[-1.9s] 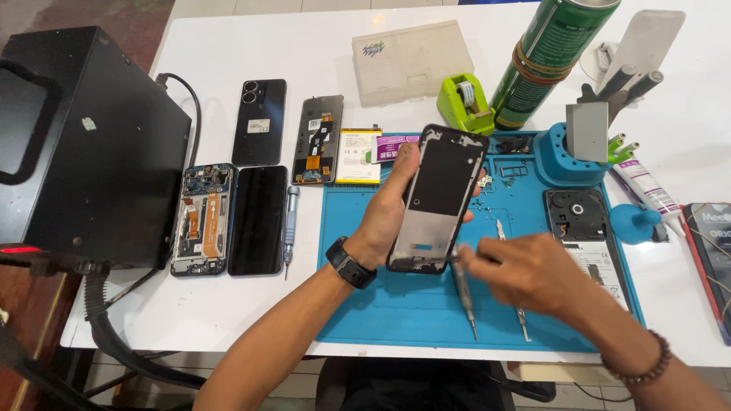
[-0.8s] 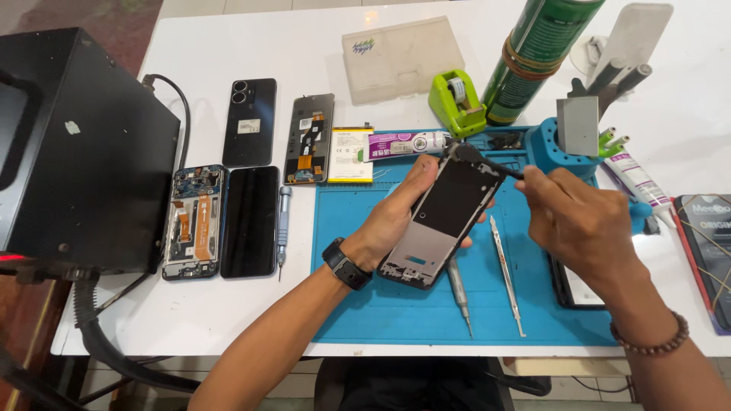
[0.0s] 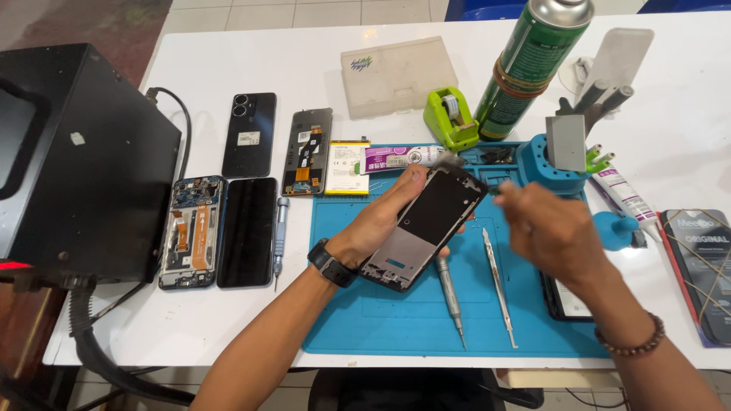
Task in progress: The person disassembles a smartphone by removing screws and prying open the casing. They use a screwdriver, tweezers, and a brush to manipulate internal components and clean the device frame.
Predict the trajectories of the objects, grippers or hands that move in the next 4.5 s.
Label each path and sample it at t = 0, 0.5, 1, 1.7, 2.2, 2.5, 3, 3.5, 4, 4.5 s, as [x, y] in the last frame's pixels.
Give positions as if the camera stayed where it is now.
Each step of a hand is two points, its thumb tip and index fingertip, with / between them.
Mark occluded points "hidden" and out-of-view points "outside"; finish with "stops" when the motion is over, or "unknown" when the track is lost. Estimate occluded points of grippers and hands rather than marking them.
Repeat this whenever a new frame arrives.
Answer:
black and silver phone frame: [423, 227] [419, 224] [416, 213] [407, 200] [413, 203] [411, 199] [421, 203] [414, 204] [423, 204] [426, 208]
black toothbrush: [503, 191] [499, 193] [493, 205] [482, 222] [506, 192] [504, 193] [513, 175] [476, 159] [482, 160] [483, 176]
left hand: [417, 172]/[443, 185] [410, 169]/[448, 175] [397, 158]/[444, 163] [389, 148]/[436, 153] [395, 152]/[429, 163] [392, 153]/[424, 157] [400, 155]/[433, 162] [402, 166]/[419, 171] [412, 173]/[429, 170] [418, 176]/[437, 172]
right hand: [506, 202]/[500, 176] [499, 203]/[503, 185] [491, 214]/[491, 201] [491, 229]/[494, 217] [506, 198]/[512, 201] [504, 204]/[509, 195] [488, 199]/[484, 190] [447, 192]/[453, 180] [455, 180]/[456, 176] [463, 178]/[467, 178]

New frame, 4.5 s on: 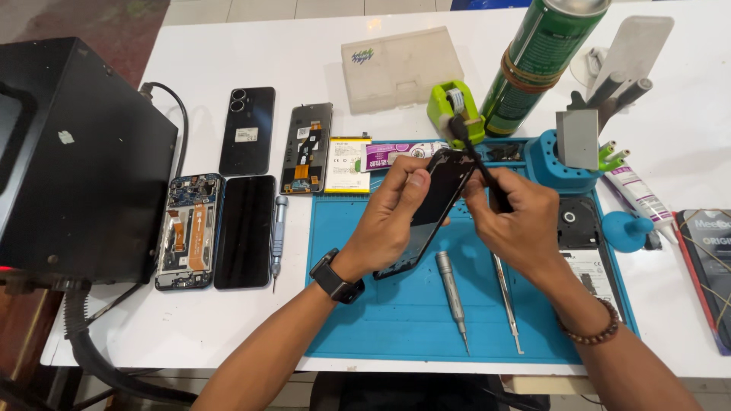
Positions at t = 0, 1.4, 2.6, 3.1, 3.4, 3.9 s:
black toothbrush: [489, 178] [489, 177] [493, 182] [506, 172] [499, 180] [499, 179]
right hand: [468, 180]/[471, 181] [475, 187]/[468, 189] [481, 186]/[471, 192] [480, 181]/[474, 167] [471, 202]/[476, 174] [476, 198]/[475, 181]

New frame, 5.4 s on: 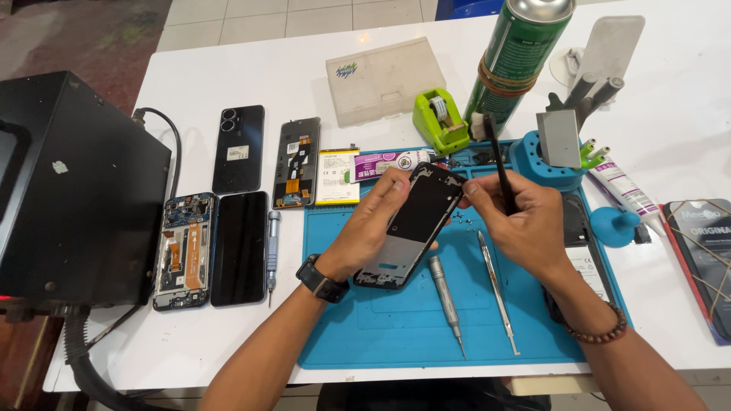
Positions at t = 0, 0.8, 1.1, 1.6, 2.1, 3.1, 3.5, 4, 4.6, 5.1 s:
black and silver phone frame: [412, 226] [381, 196] [370, 193] [344, 179] [367, 182] [345, 177] [351, 179] stops
black toothbrush: [503, 177] [463, 202] [459, 207] [443, 233] [451, 243] [447, 281] [441, 298] [453, 319] [457, 322] [530, 264]
gray metal precision screwdriver: [447, 304] [447, 304] [447, 304] [447, 304] [447, 304] [444, 305] [406, 311] [433, 348] [426, 333] [531, 256]
left hand: [403, 184]/[422, 190] [347, 160]/[368, 165] [332, 147]/[357, 144] [298, 134]/[354, 127] [326, 157]/[356, 151] [304, 141]/[335, 140] [312, 142]/[342, 140] [310, 138]/[343, 137] [312, 139]/[351, 135] [311, 137]/[355, 133]
right hand: [470, 187]/[466, 185] [460, 210]/[474, 212] [454, 218]/[467, 218] [438, 244]/[454, 244] [433, 253]/[440, 255] [481, 309]/[454, 290] [445, 308]/[446, 292] [475, 353]/[447, 313] [458, 352]/[451, 300] [527, 281]/[549, 282]

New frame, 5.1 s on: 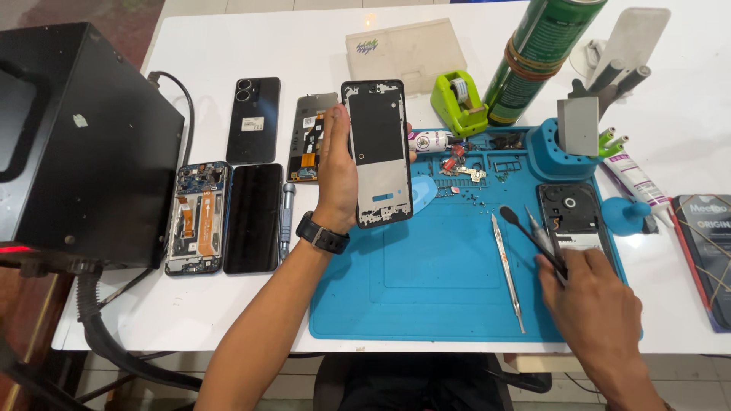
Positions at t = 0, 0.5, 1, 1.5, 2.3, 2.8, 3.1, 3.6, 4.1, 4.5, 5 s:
black and silver phone frame: [378, 153] [380, 155] [372, 150] [372, 150] [353, 146] [365, 150] [374, 155] [402, 178] [419, 181] [420, 183] [429, 195]
black toothbrush: [543, 250] [436, 339] [417, 319] [445, 294] [419, 344] [491, 253] [492, 305] [447, 368] [486, 332] [478, 309] [465, 274]
gray metal precision screwdriver: [544, 243] [510, 254] stops
left hand: [339, 106]/[383, 106] [344, 108]/[384, 106] [332, 105]/[371, 102] [328, 105]/[373, 99] [310, 96]/[361, 95] [323, 105]/[370, 99] [333, 107]/[384, 104] [369, 127]/[423, 129] [389, 130]/[442, 132] [388, 133]/[442, 132] [403, 143]/[444, 142]
right hand: [539, 267]/[560, 268] [460, 350]/[440, 324] [436, 370]/[422, 306] [453, 343]/[441, 288] [425, 342]/[390, 300] [489, 302]/[481, 255] [492, 342]/[478, 293] [518, 357]/[503, 299] [518, 359]/[510, 309] [505, 371]/[494, 332] [506, 287]/[455, 264]

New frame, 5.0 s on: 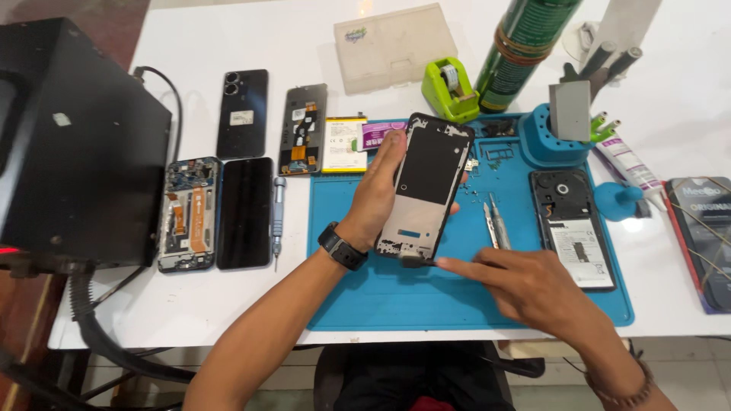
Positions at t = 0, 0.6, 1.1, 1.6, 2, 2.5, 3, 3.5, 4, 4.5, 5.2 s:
black and silver phone frame: [425, 190] [413, 179] [419, 183] [413, 177] [415, 181] [416, 178] [417, 179] stops
black toothbrush: [463, 268] [547, 257] [527, 250] stops
gray metal precision screwdriver: [501, 235] [501, 235] [519, 242] [529, 255] [480, 274] [471, 257] [473, 254] [462, 271] [474, 253] [476, 253] [465, 264]
left hand: [398, 138]/[440, 136] [384, 125]/[437, 124] [391, 131]/[436, 129] [382, 131]/[428, 124] [394, 148]/[409, 146] [398, 143]/[413, 137] [397, 149]/[415, 142] [408, 143]/[424, 136] [407, 147]/[426, 133] stops
right hand: [504, 281]/[452, 258] [545, 267]/[547, 246] [510, 259]/[523, 248] [516, 255]/[524, 235] [462, 262]/[468, 248] [441, 249]/[460, 248] [443, 243]/[458, 252] [437, 250]/[447, 252] [444, 239]/[463, 249] [448, 240]/[464, 251] [442, 247]/[457, 254]

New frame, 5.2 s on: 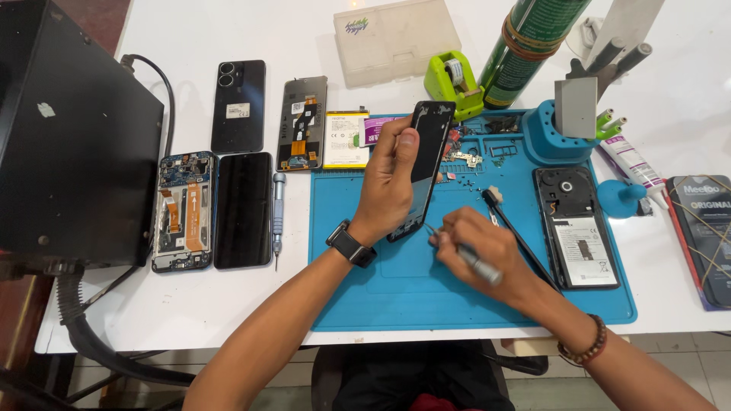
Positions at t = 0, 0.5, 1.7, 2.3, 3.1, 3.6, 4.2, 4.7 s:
gray metal precision screwdriver: [468, 257] [471, 260] [476, 251] [478, 245] [475, 245] [474, 254] [477, 250] [507, 203]
left hand: [411, 137]/[428, 122] [409, 136]/[427, 121] [414, 136]/[430, 121] [412, 132]/[430, 118] [411, 133]/[427, 120] [413, 132]/[429, 120] [413, 127]/[428, 124] [425, 136]/[438, 139]
right hand: [443, 239]/[458, 246] [443, 238]/[455, 244] [447, 229]/[462, 241] [447, 229]/[464, 242] [447, 229]/[463, 243] [444, 232]/[459, 245] [449, 229]/[462, 237] [466, 184]/[492, 184]

